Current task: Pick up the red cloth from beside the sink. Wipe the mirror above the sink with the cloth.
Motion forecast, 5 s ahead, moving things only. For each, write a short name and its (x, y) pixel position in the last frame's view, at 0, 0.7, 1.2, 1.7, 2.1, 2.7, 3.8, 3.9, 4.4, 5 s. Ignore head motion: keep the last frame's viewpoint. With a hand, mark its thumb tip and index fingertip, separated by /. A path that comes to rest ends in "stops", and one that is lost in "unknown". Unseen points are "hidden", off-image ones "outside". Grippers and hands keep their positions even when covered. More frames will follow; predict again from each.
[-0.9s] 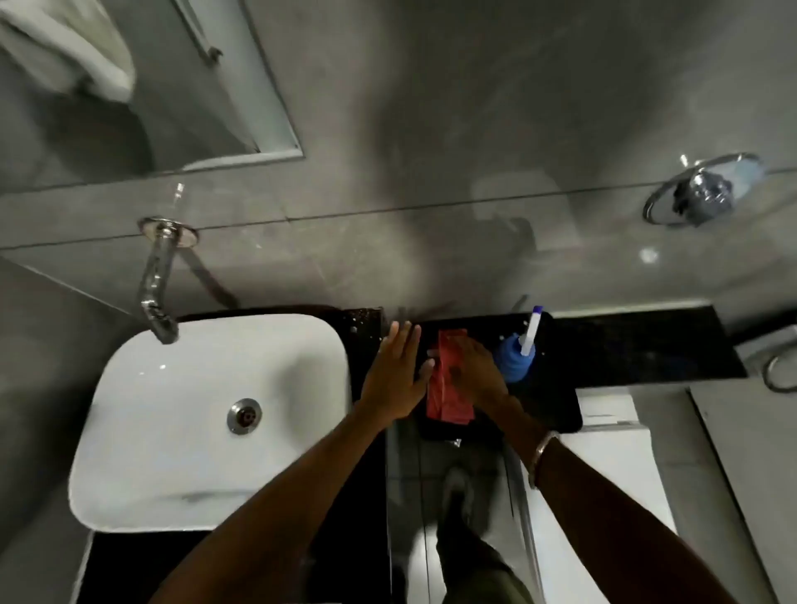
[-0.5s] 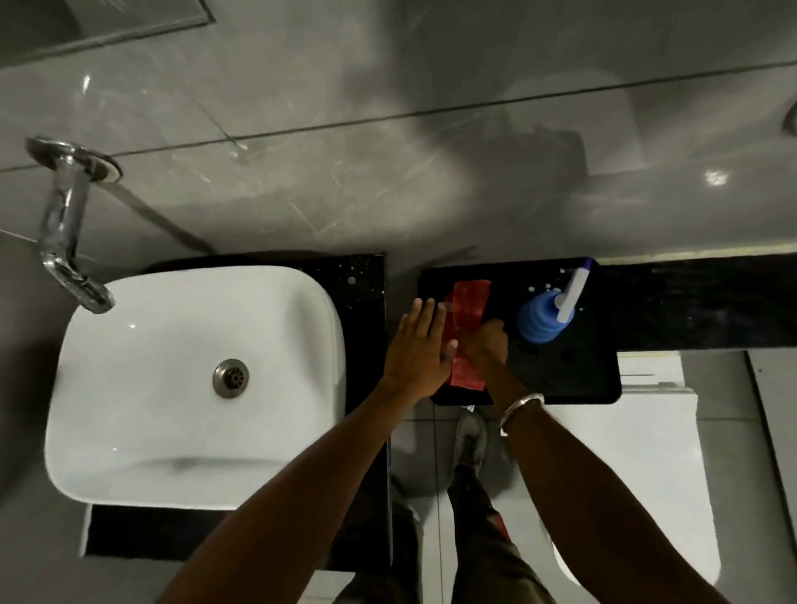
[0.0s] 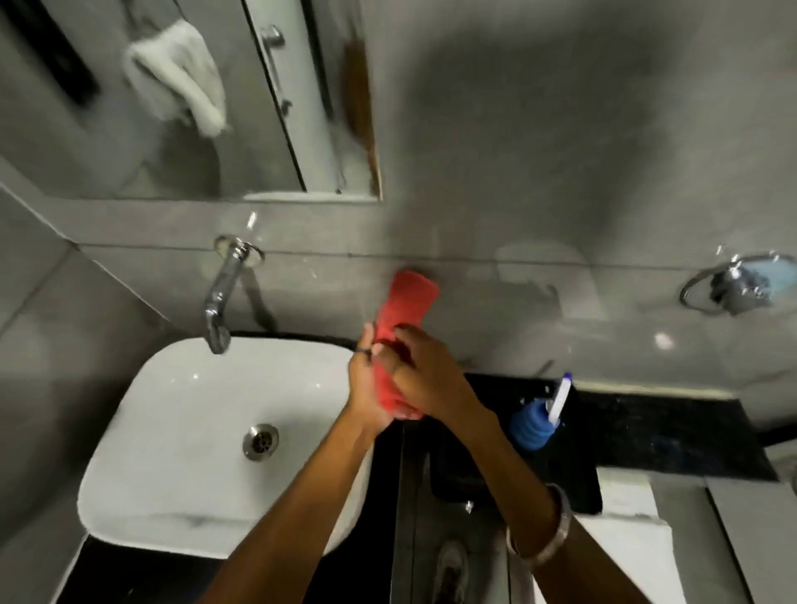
red cloth: (401, 342) outside hidden hidden hidden hidden (355, 174) (350, 146) hidden hidden

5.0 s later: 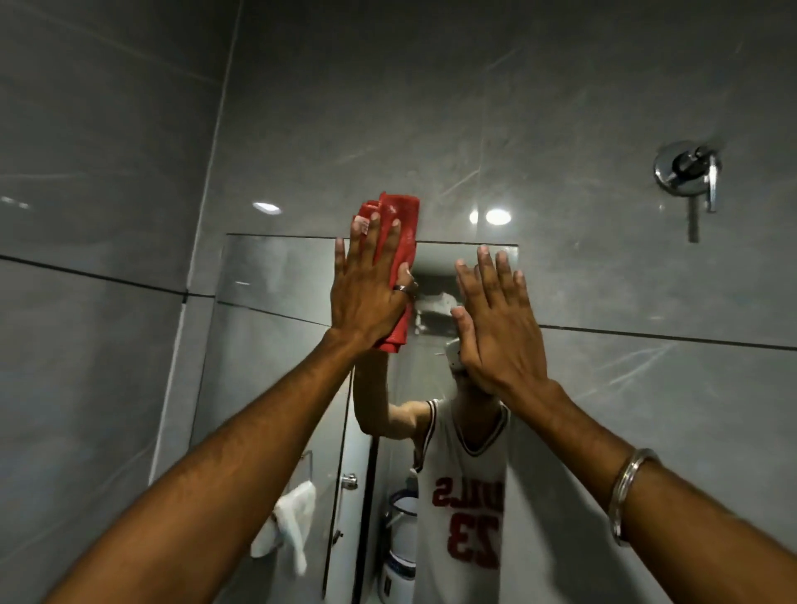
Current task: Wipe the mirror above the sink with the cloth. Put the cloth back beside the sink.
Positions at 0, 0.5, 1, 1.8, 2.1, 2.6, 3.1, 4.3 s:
red cloth: (387, 270) (242, 259) (225, 366) (247, 597) outside (474, 535) (489, 273) outside
left hand: (411, 272)/(385, 222) (256, 250)/(235, 213) (245, 363)/(221, 326) outside/(256, 553) outside/(388, 567) (509, 545)/(492, 488) (526, 269)/(497, 229) outside
right hand: (458, 308)/(469, 257) (320, 291)/(330, 247) (273, 376)/(284, 326) (336, 572)/(338, 516) (472, 568)/(476, 510) (543, 512)/(549, 454) (544, 347)/(561, 296) outside

